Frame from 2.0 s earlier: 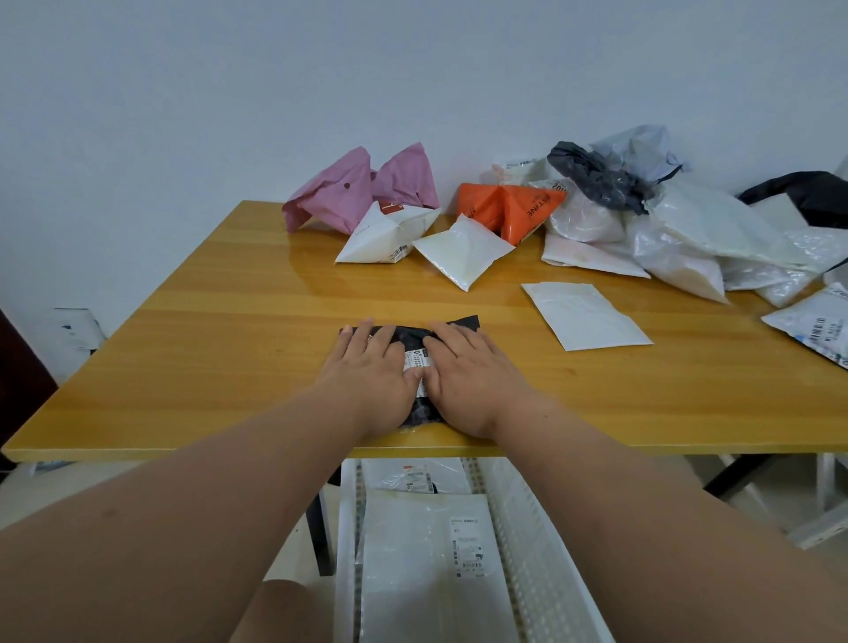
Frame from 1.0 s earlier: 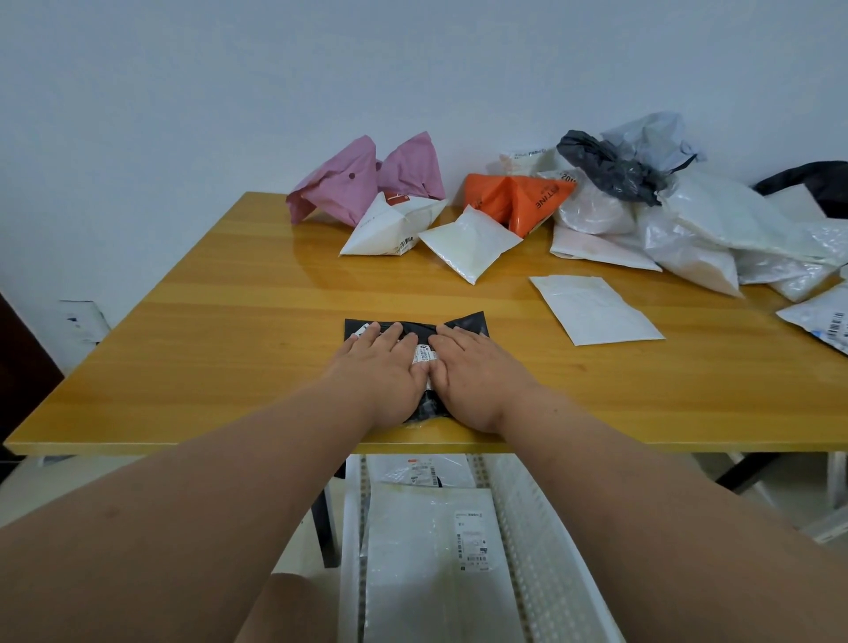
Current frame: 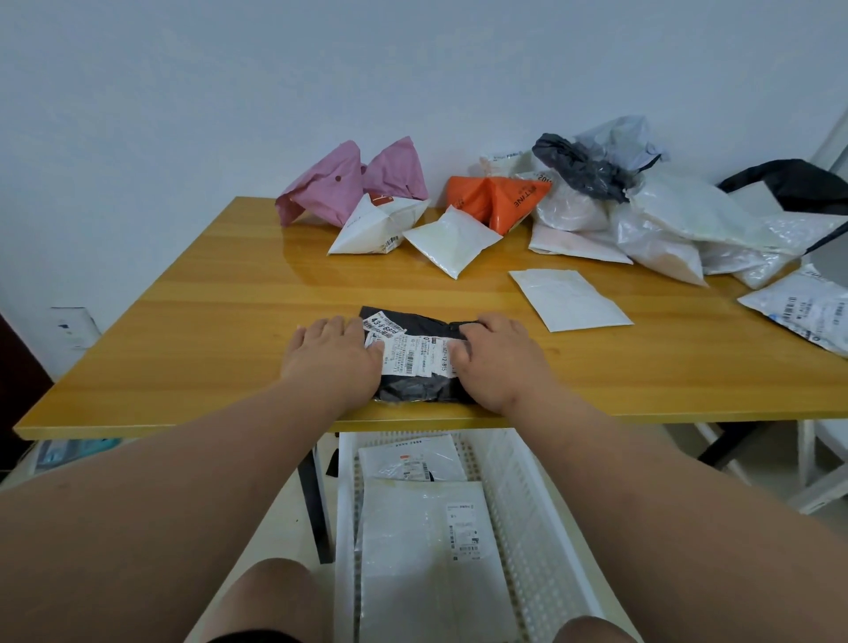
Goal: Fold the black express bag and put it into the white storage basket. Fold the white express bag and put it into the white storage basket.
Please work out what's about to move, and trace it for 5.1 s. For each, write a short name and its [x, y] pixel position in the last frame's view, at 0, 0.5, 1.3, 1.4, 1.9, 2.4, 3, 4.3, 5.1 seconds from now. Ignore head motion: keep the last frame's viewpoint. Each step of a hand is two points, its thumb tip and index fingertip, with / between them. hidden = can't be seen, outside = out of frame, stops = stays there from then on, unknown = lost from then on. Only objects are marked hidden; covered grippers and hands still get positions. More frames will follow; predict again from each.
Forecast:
black express bag with white label: [416, 357] [420, 373] [417, 404] [415, 411] [434, 518] [422, 523] [404, 479] [419, 474] [419, 474]
left hand: [377, 337]/[357, 313] [368, 373]/[349, 325] [342, 379]/[354, 371] [340, 386]/[346, 382] [351, 543]/[362, 531] [370, 528]/[373, 527] [379, 469]/[375, 469] [428, 372]/[418, 388] [404, 280]/[397, 267]
right hand: [455, 337]/[462, 330] [468, 359]/[492, 339] [495, 412]/[499, 420] [501, 425]/[503, 425] [519, 527]/[509, 532] [481, 519]/[480, 524] [437, 456]/[439, 453] [465, 390]/[471, 405] [423, 277]/[426, 270]

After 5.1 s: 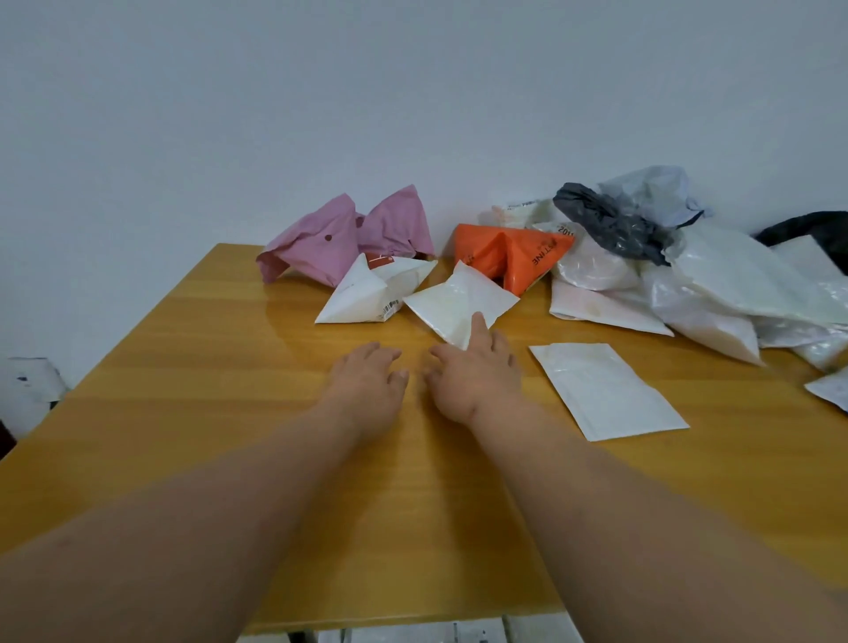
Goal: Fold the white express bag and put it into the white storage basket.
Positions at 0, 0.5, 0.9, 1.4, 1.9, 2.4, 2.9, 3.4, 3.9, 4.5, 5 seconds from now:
white express bag with dark printed picture: [461, 304] [465, 304] [459, 303] [421, 426] [419, 460] [420, 460] [420, 459] [414, 468] stops
left hand: [404, 365]/[396, 344] [391, 357]/[386, 345] [404, 373]/[374, 334] [393, 409]/[327, 350] [387, 475]/[397, 415] [390, 485]/[394, 426] [391, 486]/[394, 430] [394, 463]/[384, 462] [403, 476]/[392, 426] stops
right hand: [428, 362]/[431, 349] [434, 353]/[452, 324] [505, 322]/[500, 299] [512, 433]/[512, 392] [436, 496]/[436, 437] [434, 502]/[438, 447] [435, 505]/[436, 451] [425, 469]/[442, 493] [418, 482]/[422, 437] [418, 476]/[423, 449] [418, 481]/[422, 436]

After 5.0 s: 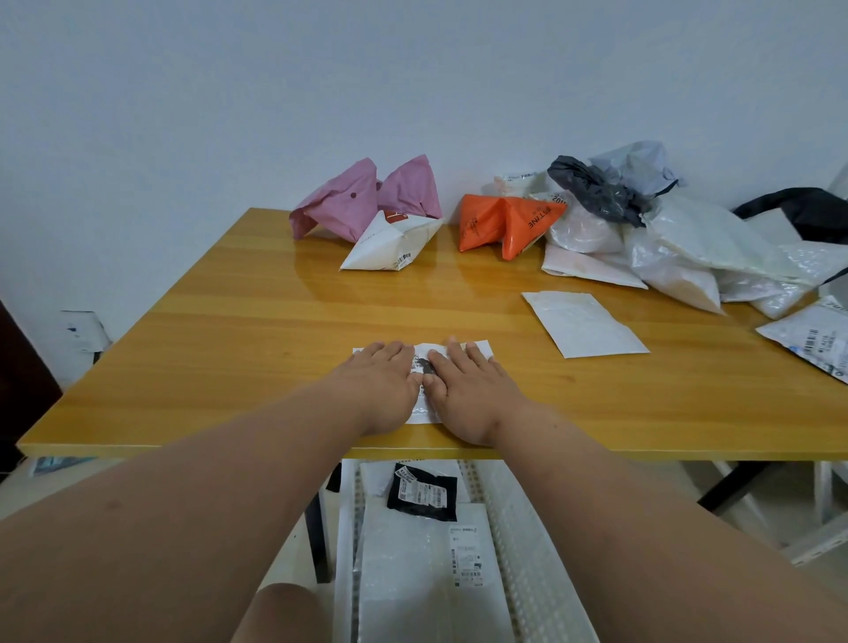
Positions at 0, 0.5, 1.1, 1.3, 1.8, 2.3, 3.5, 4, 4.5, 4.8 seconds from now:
white express bag with dark printed picture: [421, 381] [423, 380] [417, 393] [413, 393] [414, 393] [415, 395] [424, 391] [431, 391] [438, 394] [437, 395]
left hand: [417, 370]/[409, 341] [412, 363]/[401, 348] [412, 371]/[415, 352] [411, 368]/[407, 331] [411, 367]/[407, 332] [416, 371]/[410, 328] [419, 399]/[411, 357] [425, 383]/[408, 374] [435, 389]/[432, 352] [434, 388]/[431, 353]
right hand: [427, 372]/[430, 348] [423, 372]/[437, 370] [423, 369]/[424, 346] [419, 375]/[426, 340] [424, 373]/[426, 364] [424, 371]/[425, 344] [430, 386]/[427, 350] [444, 370]/[440, 368] [444, 378]/[445, 358] [446, 378]/[445, 360]

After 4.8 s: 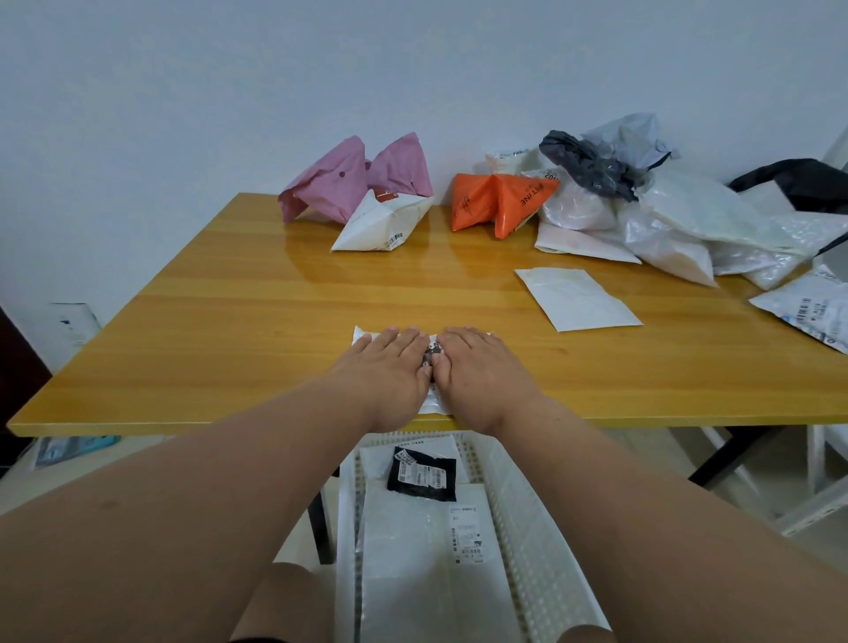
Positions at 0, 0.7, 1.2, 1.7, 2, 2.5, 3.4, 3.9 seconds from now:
white express bag with dark printed picture: [431, 370] [430, 370] [431, 371] [430, 371] [431, 371] [430, 371] [427, 385] [435, 399]
left hand: [427, 363]/[423, 329] [427, 361]/[424, 326] [427, 360]/[424, 327] [427, 361]/[424, 328] [426, 361]/[423, 328] [426, 361]/[423, 326] [427, 436]/[420, 350] [405, 429]/[416, 362]
right hand: [439, 353]/[437, 336] [438, 354]/[439, 340] [438, 354]/[439, 341] [439, 352]/[440, 342] [438, 354]/[439, 341] [439, 354]/[438, 340] [443, 371]/[449, 354] [446, 466]/[464, 373]

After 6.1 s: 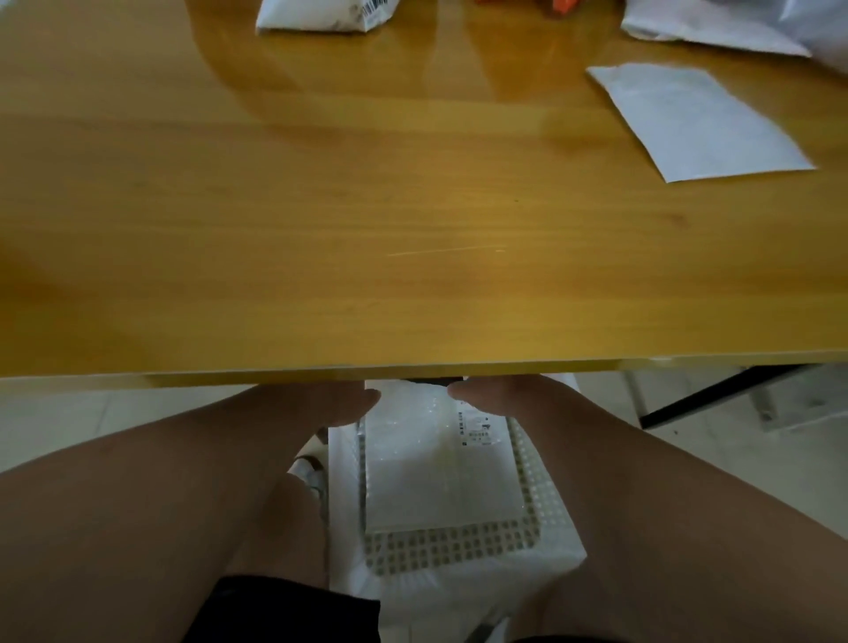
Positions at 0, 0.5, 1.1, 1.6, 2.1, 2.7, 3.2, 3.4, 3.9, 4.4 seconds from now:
flat white padded express bag: [697, 123] [697, 123] [697, 123] [696, 116] [506, 235] [485, 246] stops
left hand: [375, 388]/[347, 390] [397, 439]/[384, 379] [602, 196]/[533, 223] [533, 122]/[526, 89] [491, 177]/[493, 110] [507, 222]/[483, 159] [507, 224]/[489, 163] [501, 223]/[488, 164] [453, 221]/[486, 171] [500, 229]/[483, 164]
right hand: [456, 381]/[465, 391] [451, 431]/[464, 415] [677, 153]/[653, 175] [633, 158]/[641, 134] [567, 168]/[554, 135] [510, 234]/[517, 166] [510, 234]/[509, 175] [506, 234]/[509, 175] [529, 238]/[513, 203] [501, 240]/[496, 176]

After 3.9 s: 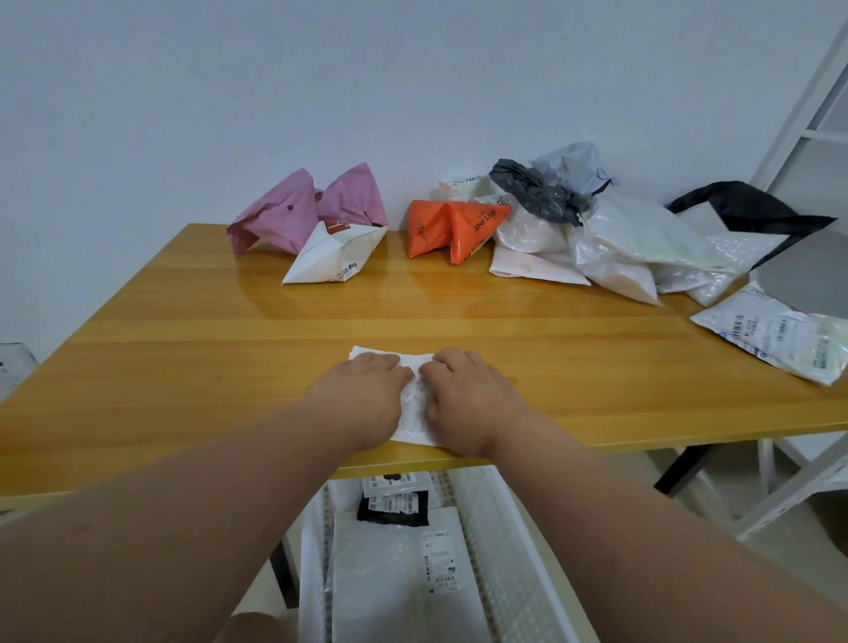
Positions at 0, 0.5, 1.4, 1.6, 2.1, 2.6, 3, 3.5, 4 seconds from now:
flat white padded express bag: [413, 396] [412, 398] [396, 394] [394, 393] [396, 392] [395, 392] [398, 398] [404, 313] [408, 385]
left hand: [390, 389]/[409, 361] [414, 392]/[407, 357] [384, 387]/[399, 364] [397, 392]/[393, 355] [394, 390]/[388, 353] [395, 388]/[390, 355] [371, 371]/[364, 338] [353, 276]/[371, 267] [393, 398]/[385, 384]
right hand: [429, 397]/[424, 377] [414, 398]/[414, 363] [414, 397]/[423, 378] [402, 391]/[406, 354] [402, 391]/[405, 356] [401, 384]/[402, 369] [409, 371]/[411, 334] [443, 290]/[431, 282] [419, 403]/[428, 387]

